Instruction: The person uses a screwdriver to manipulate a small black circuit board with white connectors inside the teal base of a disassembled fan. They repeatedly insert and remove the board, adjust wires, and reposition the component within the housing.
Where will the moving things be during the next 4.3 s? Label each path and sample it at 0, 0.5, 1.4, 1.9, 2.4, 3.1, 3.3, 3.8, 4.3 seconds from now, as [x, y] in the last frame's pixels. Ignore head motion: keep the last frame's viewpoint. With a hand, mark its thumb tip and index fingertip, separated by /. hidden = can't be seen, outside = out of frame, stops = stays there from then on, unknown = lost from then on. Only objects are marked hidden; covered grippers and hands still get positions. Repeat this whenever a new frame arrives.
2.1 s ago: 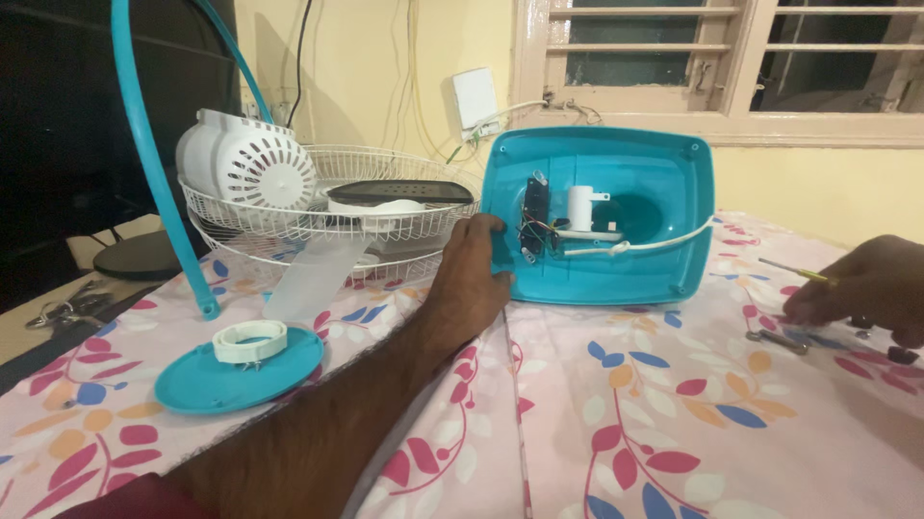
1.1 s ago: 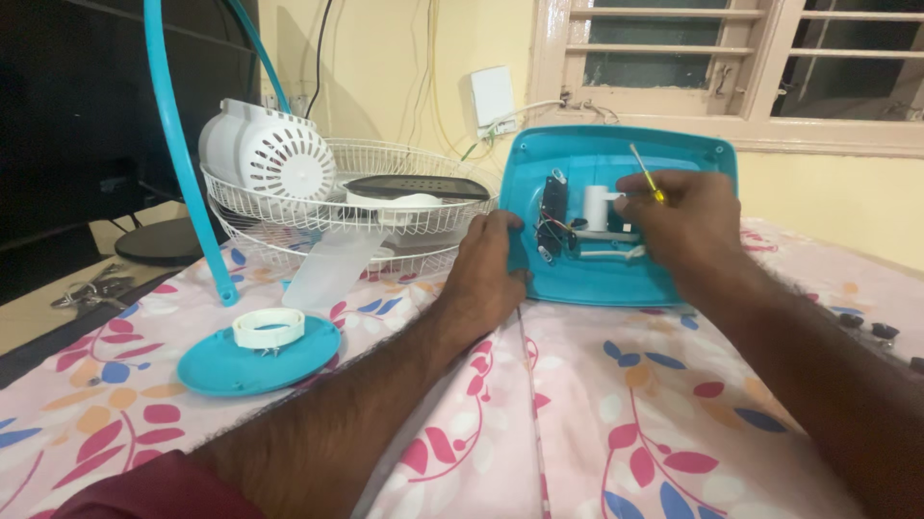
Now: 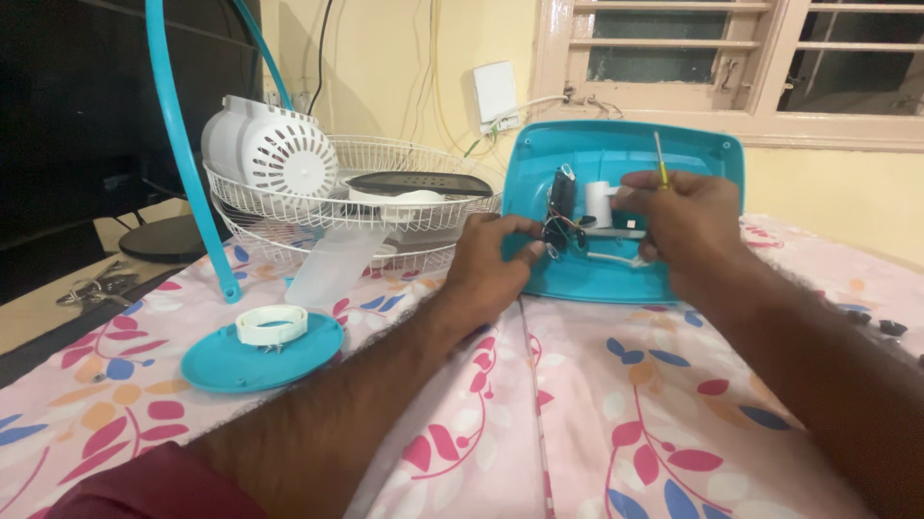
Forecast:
yellow-handled screwdriver: [664, 174] [614, 195] [688, 196] [663, 215] [651, 232] [659, 216] [669, 205] [671, 203] [674, 200]
black switch board with white buttons: [560, 211] [564, 223] [594, 218] [580, 247] [574, 252] [584, 221] [589, 208] stops
white cylindrical capacitor: [598, 203] [607, 276] stops
left hand: [540, 250]/[538, 231] [545, 256]/[542, 243] [563, 236]/[543, 206] [523, 247]/[540, 238] [532, 231]/[536, 265] [541, 227]/[552, 222] [549, 217]/[557, 217] [550, 208]/[557, 217] [553, 209]/[559, 206]
right hand: [619, 199]/[624, 184] [588, 205]/[579, 216] [657, 206]/[649, 215] [637, 240]/[623, 235] [622, 260]/[613, 255] [640, 227]/[628, 228] [638, 221]/[623, 211] [640, 212]/[629, 214] [640, 212]/[630, 208]

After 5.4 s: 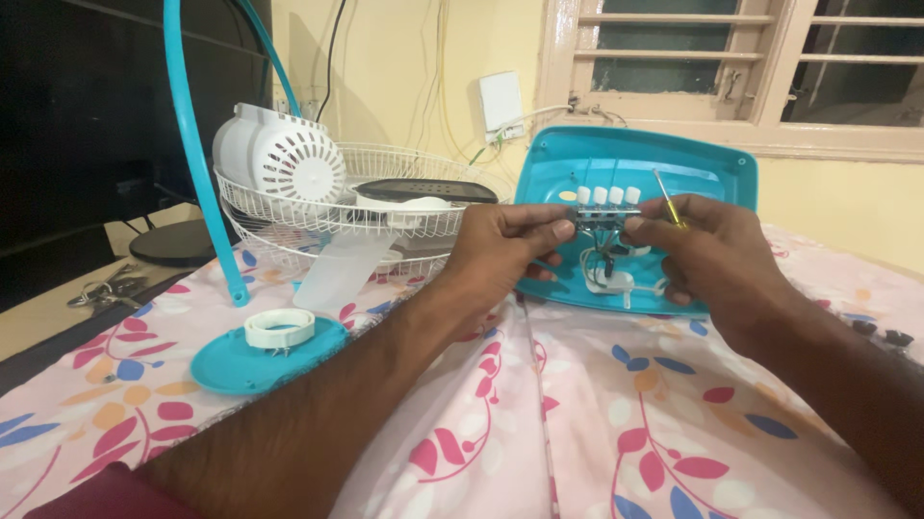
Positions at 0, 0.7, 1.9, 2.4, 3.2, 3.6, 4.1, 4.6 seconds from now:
yellow-handled screwdriver: [673, 211] [667, 214] [654, 222] [660, 225] [656, 223] [656, 227] [649, 229] [664, 212]
black switch board with white buttons: [606, 216] [607, 217] [592, 219] [593, 223] [586, 223] [587, 235] stops
left hand: [569, 228]/[573, 217] [569, 228]/[573, 217] [551, 222]/[563, 223] [549, 224]/[560, 223] [546, 217]/[559, 235] [548, 241]/[568, 202] [547, 246]/[566, 210] [538, 248]/[564, 206]
right hand: [632, 227]/[636, 221] [622, 245]/[633, 213] [634, 248]/[622, 216] [629, 254]/[625, 228] [613, 251]/[613, 201] [613, 260]/[613, 221] [617, 258]/[615, 216] [624, 252]/[628, 219]

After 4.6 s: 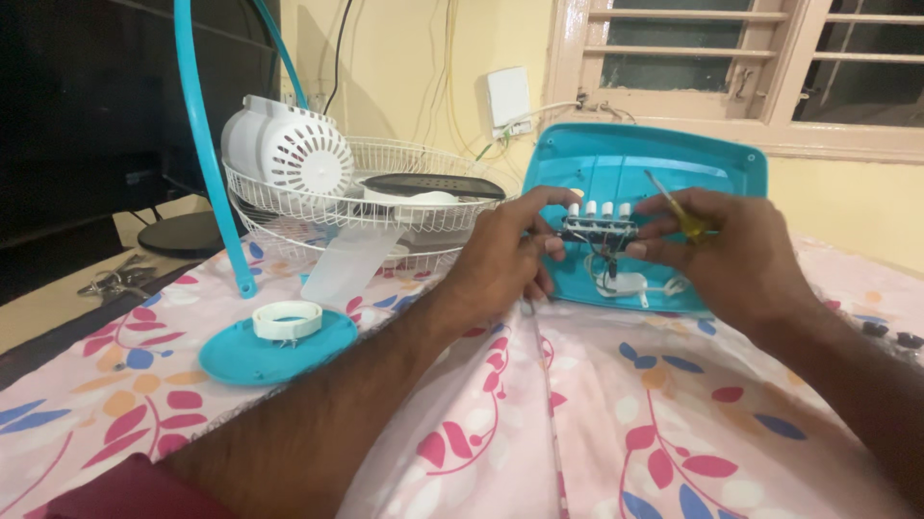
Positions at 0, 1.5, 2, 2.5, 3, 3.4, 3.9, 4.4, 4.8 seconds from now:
yellow-handled screwdriver: [679, 211] [668, 221] [667, 226] [653, 240] [647, 239] [646, 239] [655, 221] [663, 220] [666, 219]
left hand: [550, 245]/[576, 203] [533, 255]/[588, 207] [554, 256]/[573, 205] [562, 254]/[561, 221] [556, 249]/[558, 240] [553, 248]/[560, 244] [538, 232]/[549, 222] [537, 236]/[547, 224] [538, 238]/[550, 200]
right hand: [637, 250]/[641, 217] [634, 261]/[638, 244] [635, 262]/[637, 190] [624, 259]/[619, 208] [617, 262]/[620, 215] [614, 259]/[616, 219] [612, 259]/[627, 205] [623, 255]/[617, 216] [627, 257]/[638, 210]

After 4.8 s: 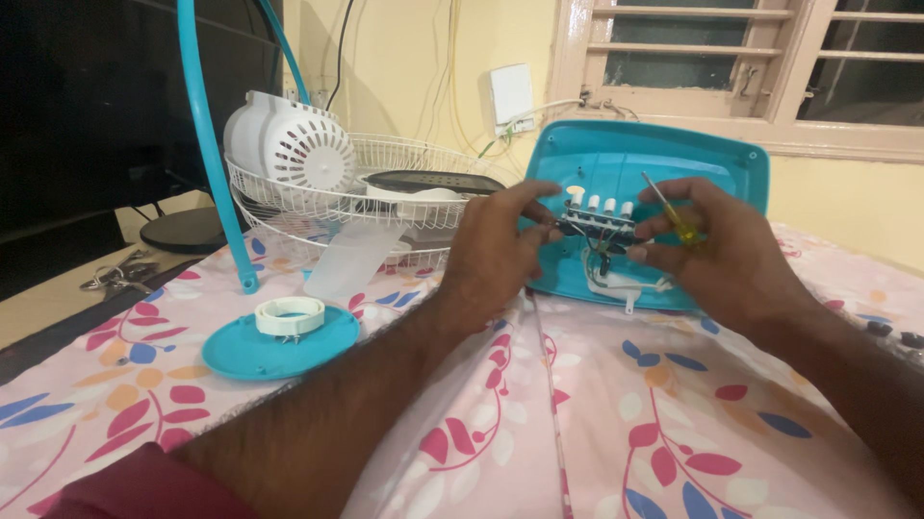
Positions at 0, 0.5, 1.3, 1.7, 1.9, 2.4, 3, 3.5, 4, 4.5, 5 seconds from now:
yellow-handled screwdriver: [673, 215] [675, 213] [668, 212] [673, 211] [670, 217] [662, 224] [660, 229] [656, 229] [656, 228] [653, 231] [647, 235]
black switch board with white buttons: [598, 223] [593, 229] [588, 226] [591, 226] [592, 225] [595, 229] [602, 229] [602, 234] [600, 237] stops
left hand: [543, 233]/[556, 196] [546, 246]/[576, 196] [521, 240]/[573, 190] [539, 242]/[570, 182] [536, 237]/[562, 196] [542, 230]/[547, 225] [552, 235]/[557, 224] [556, 234]/[560, 222] [548, 237]/[558, 230] stops
right hand: [632, 253]/[644, 206] [638, 257]/[638, 242] [635, 258]/[636, 243] [635, 253]/[640, 237] [631, 254]/[641, 241] [625, 262]/[630, 206] [628, 255]/[610, 201] [614, 271]/[612, 204] [614, 275]/[611, 216] stops

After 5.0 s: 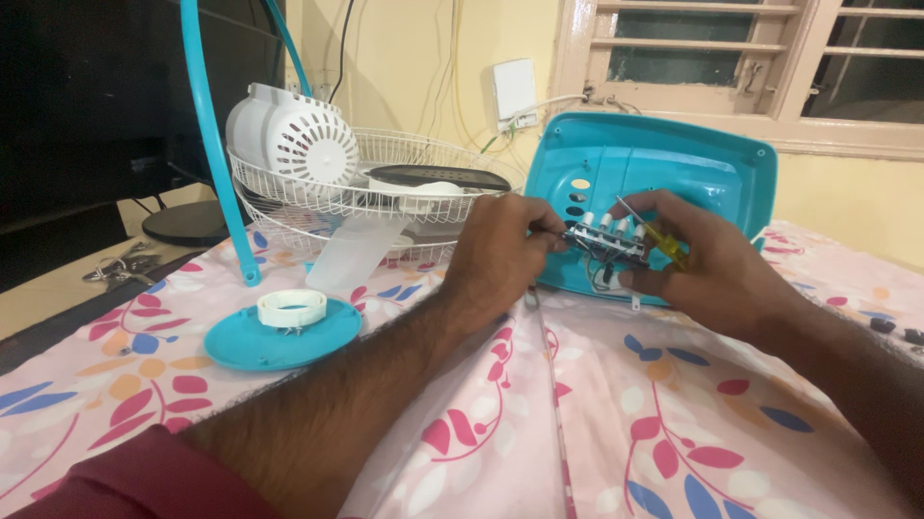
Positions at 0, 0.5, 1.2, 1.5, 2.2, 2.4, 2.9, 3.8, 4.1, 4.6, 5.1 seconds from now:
yellow-handled screwdriver: [654, 234] [654, 237] [659, 230] [658, 231] [653, 233] [652, 234] [658, 231] [659, 227] [659, 226] [673, 217] [668, 218]
right hand: [617, 280]/[615, 213] [617, 281]/[621, 216] [621, 282]/[624, 217] [619, 282]/[622, 217] [617, 286]/[614, 224] [612, 285]/[616, 221] [617, 283]/[636, 215] [621, 284]/[628, 231] [622, 281]/[622, 228] [621, 275]/[638, 225] [622, 275]/[637, 202]

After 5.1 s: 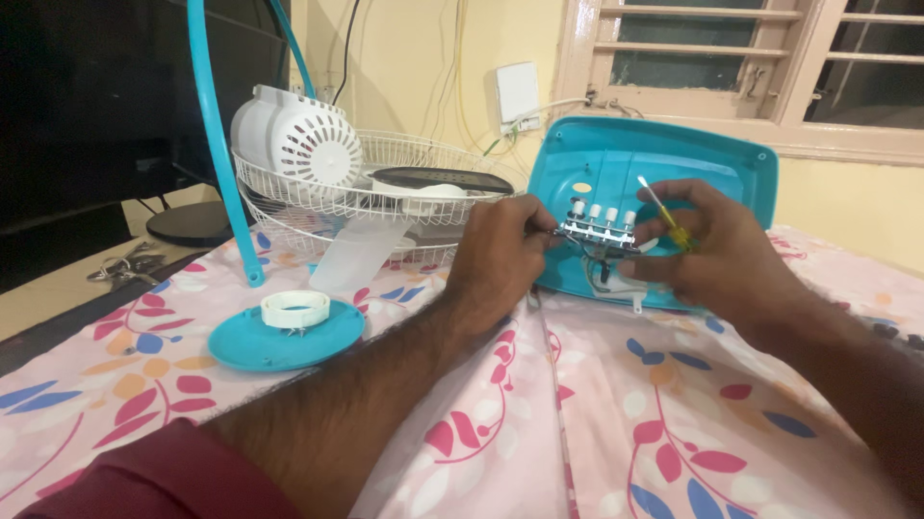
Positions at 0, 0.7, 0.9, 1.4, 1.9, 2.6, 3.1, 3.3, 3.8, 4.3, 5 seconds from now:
yellow-handled screwdriver: [668, 219] [674, 205] [666, 218] [668, 213] [691, 207] [698, 210] [684, 220] [680, 219] [678, 221] stops
left hand: [544, 235]/[552, 228] [560, 250]/[561, 216] [549, 239]/[563, 202] [617, 233]/[616, 223] [585, 274]/[606, 216] [566, 255]/[577, 201] [544, 263]/[572, 217] [541, 258]/[568, 219] [543, 255]/[570, 218] [540, 250]/[556, 212] [544, 251]/[575, 200]
right hand: [623, 276]/[637, 203] [618, 258]/[624, 224] [618, 262]/[612, 236] [612, 253]/[635, 182] [629, 251]/[625, 230] [630, 256]/[637, 228] [625, 266]/[628, 227] [621, 266]/[626, 231] [620, 274]/[624, 230] [622, 277]/[625, 231] [625, 268]/[629, 227]

